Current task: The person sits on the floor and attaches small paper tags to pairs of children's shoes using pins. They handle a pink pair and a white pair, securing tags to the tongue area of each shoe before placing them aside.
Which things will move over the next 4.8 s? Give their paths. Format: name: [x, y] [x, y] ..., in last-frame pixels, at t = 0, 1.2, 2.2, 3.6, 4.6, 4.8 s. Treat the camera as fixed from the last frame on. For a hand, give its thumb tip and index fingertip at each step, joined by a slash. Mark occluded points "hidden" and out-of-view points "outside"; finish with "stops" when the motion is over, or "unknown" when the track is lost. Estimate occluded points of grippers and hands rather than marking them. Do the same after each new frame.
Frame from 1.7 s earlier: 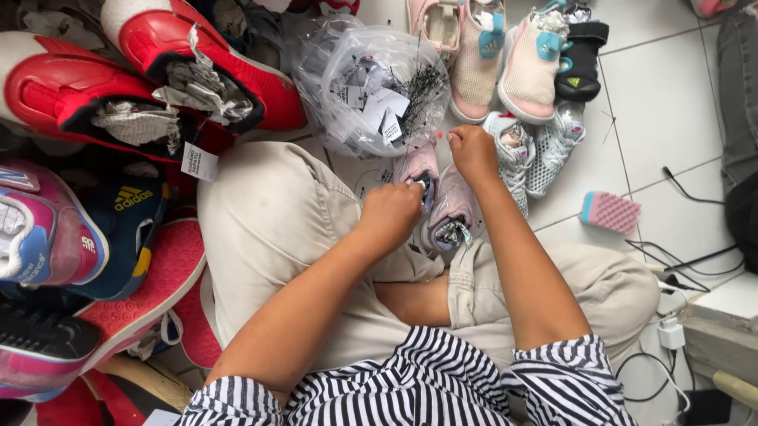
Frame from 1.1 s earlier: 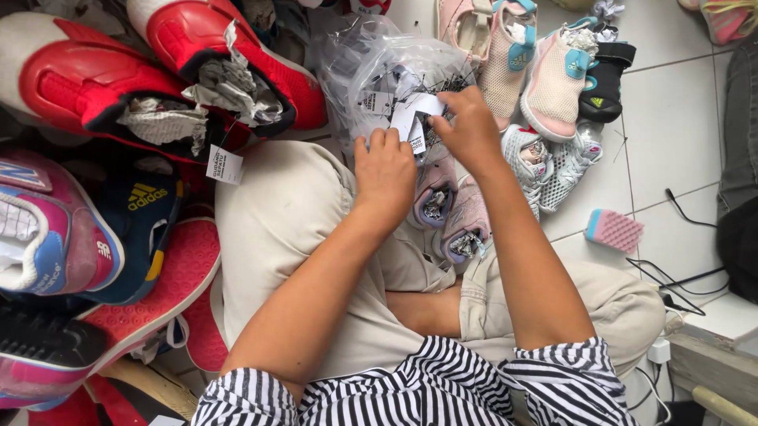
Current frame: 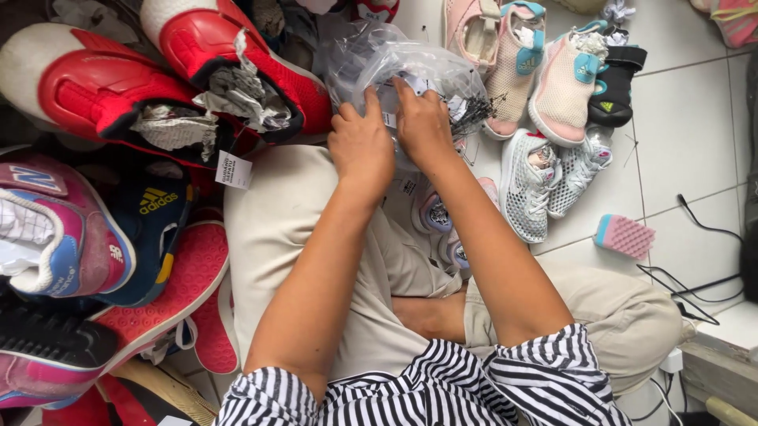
clear plastic bag of tags: [409, 95] [406, 91] [415, 92] [413, 93] [425, 98] [425, 98]
left hand: [374, 123]/[368, 90] [371, 124]/[359, 74] [383, 120]/[370, 87] [379, 133]/[356, 82] [406, 100]/[400, 102] [398, 94]/[396, 98]
right hand: [402, 111]/[395, 78] [393, 80]/[386, 72] [434, 89]/[431, 88] [405, 96]/[402, 95] [430, 114]/[438, 131] [437, 113]/[443, 129]

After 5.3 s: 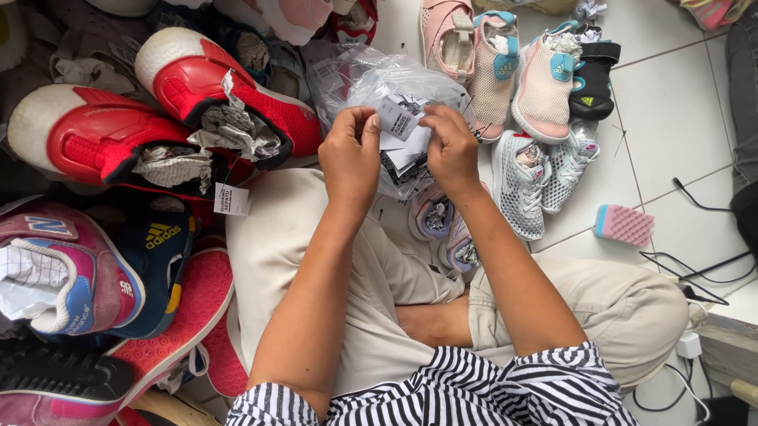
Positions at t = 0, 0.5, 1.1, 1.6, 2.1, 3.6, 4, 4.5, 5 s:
white paper tag: [397, 118] [403, 118] [411, 130] [411, 125] [390, 112] [383, 128] [382, 132] [382, 134] hidden
bundle of black tag pins: [444, 146] [444, 146] [444, 146] [444, 146] [444, 146] [444, 146] [444, 146] [444, 146] [454, 125]
left hand: [371, 115]/[372, 113] [374, 121]/[377, 105] [396, 133]/[400, 131] [403, 135]/[397, 127] [376, 124]/[376, 124] [389, 120]/[389, 127] [366, 118]/[379, 127] [370, 111]/[368, 138] [425, 169]/[416, 178]
right hand: [434, 122]/[421, 123] [406, 131]/[416, 131] [424, 121]/[414, 112] [428, 116]/[420, 108] [421, 138]/[427, 108] [427, 101]/[425, 109] [475, 116]/[478, 118] [479, 94]/[481, 100] [515, 90]/[512, 96]

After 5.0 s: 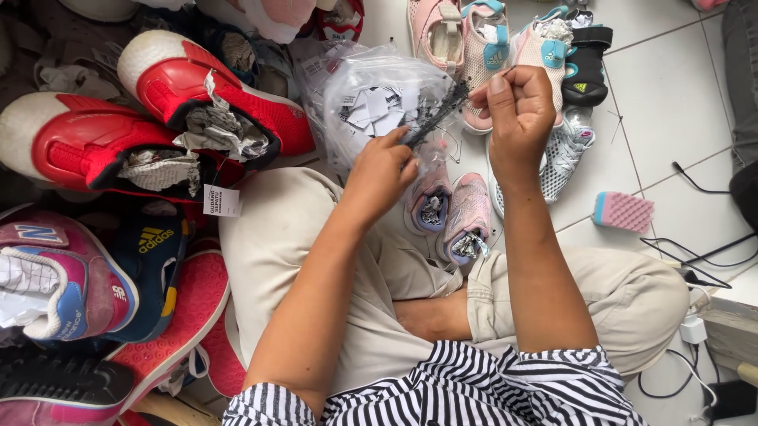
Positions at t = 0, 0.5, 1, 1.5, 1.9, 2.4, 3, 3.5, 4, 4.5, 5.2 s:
white paper tag: hidden hidden hidden hidden [424, 121] [416, 123] [415, 126] [418, 121] [413, 128] [408, 141] [428, 171]
bundle of black tag pins: [436, 116] [452, 126] [436, 142] [420, 157] [409, 168] [409, 168] [409, 168] [409, 168] [423, 159] [436, 150] [448, 141]
left hand: [416, 163]/[407, 173] [405, 169]/[396, 166] [408, 171]/[405, 168] [401, 162]/[393, 162] [378, 139]/[376, 147] [373, 129]/[370, 128] [373, 127]/[370, 125] [373, 127]/[371, 123] [390, 124]/[391, 129] [384, 120]/[392, 130] [425, 143]/[428, 148]
right hand: [499, 79]/[497, 85] [390, 113]/[387, 109] [396, 93]/[392, 94] [412, 113]/[411, 110] [433, 112]/[434, 112] [418, 125]/[427, 118] [425, 127]/[423, 138] [420, 128]/[439, 104] [419, 136]/[432, 121] [477, 141]/[486, 132] [473, 132]/[468, 121]

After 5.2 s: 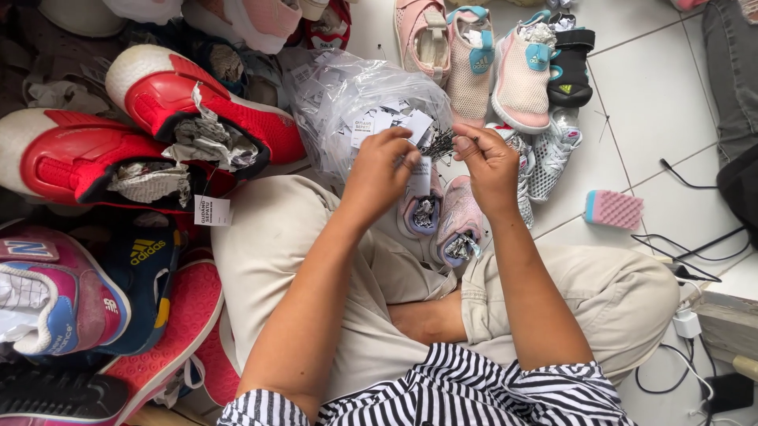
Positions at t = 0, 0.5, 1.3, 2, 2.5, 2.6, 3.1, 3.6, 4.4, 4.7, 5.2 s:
white paper tag: [418, 176] [431, 187] [500, 259] [501, 279] [490, 270] [478, 259] [474, 258] [463, 252] [475, 239] [478, 232] [460, 208]
bundle of black tag pins: [436, 147] [437, 152] [423, 162] stops
thin black tag pin: hidden [492, 130] [533, 209] [502, 240] [497, 235] [497, 238] [483, 236] [483, 237] [482, 218] [487, 214] [495, 206]
left hand: [414, 149]/[417, 154] [421, 184]/[421, 181] [495, 230]/[496, 238] [504, 255]/[495, 265] [487, 243]/[484, 254] [475, 234]/[476, 239] [470, 234]/[470, 229] [471, 232]/[477, 232] [475, 216]/[474, 218] [475, 210]/[471, 217] [445, 196]/[447, 202]
right hand: [461, 137]/[456, 127] [508, 119]/[519, 114] [547, 205]/[548, 202] [511, 237]/[497, 225] [507, 238]/[502, 237] [508, 241]/[507, 237] [492, 241]/[491, 238] [494, 238]/[496, 241] [483, 221]/[483, 220] [493, 214]/[494, 208] [528, 211]/[525, 207]

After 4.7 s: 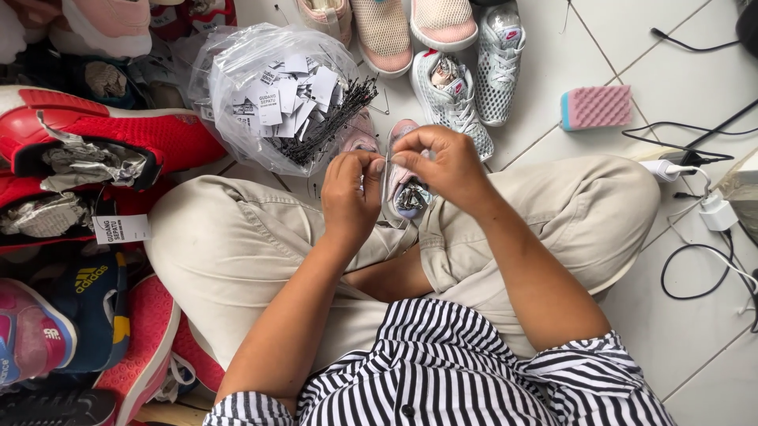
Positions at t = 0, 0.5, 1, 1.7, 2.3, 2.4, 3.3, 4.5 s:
white paper tag: [386, 180] [358, 159] [347, 172] [381, 199] [382, 207] [385, 206] [410, 191] hidden
thin black tag pin: [388, 157] [395, 146] [388, 158] [376, 173] [376, 177] [379, 177] [415, 169] [420, 151]
left hand: [375, 157]/[376, 165] [335, 151]/[341, 156] [325, 155]/[336, 164] [376, 171]/[383, 184] [359, 165]/[369, 173] [355, 158]/[363, 166] [403, 166]/[401, 168] [376, 189]/[365, 134]
right hand: [394, 155]/[393, 149] [436, 142]/[432, 138] [436, 167]/[433, 150] [382, 177]/[380, 173] [388, 189]/[381, 183] [396, 185]/[390, 177] [423, 169]/[418, 168] [430, 145]/[422, 145]

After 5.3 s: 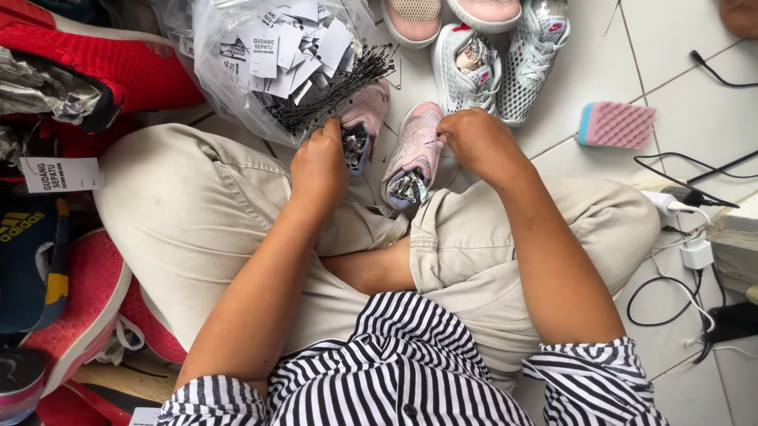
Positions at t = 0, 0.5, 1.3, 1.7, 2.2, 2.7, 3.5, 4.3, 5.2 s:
pink child's sneaker: [413, 156] [415, 149] [413, 142] [421, 146] [420, 164] [411, 157] [411, 148] [390, 173] [395, 173]
pink child's sneaker: [360, 127] [352, 141] stops
thin black tag pin: [432, 140] [434, 137] [450, 117] [474, 118] [453, 148] [422, 142] [427, 152] [409, 175] hidden
left hand: [335, 151]/[331, 126] [405, 182]/[393, 148] [424, 196]/[388, 159] [392, 152]/[399, 125] [400, 148]/[413, 144] [391, 184]/[389, 148] [420, 176]/[398, 167] [363, 127]/[366, 134] [408, 186]/[392, 180]
right hand: [447, 136]/[442, 142] [439, 144]/[436, 146] [452, 116]/[449, 117] [472, 120]/[467, 125] [458, 146]/[456, 143] [429, 151]/[426, 154] [432, 146]/[424, 153] [411, 178]/[410, 181] [394, 164]/[398, 162]

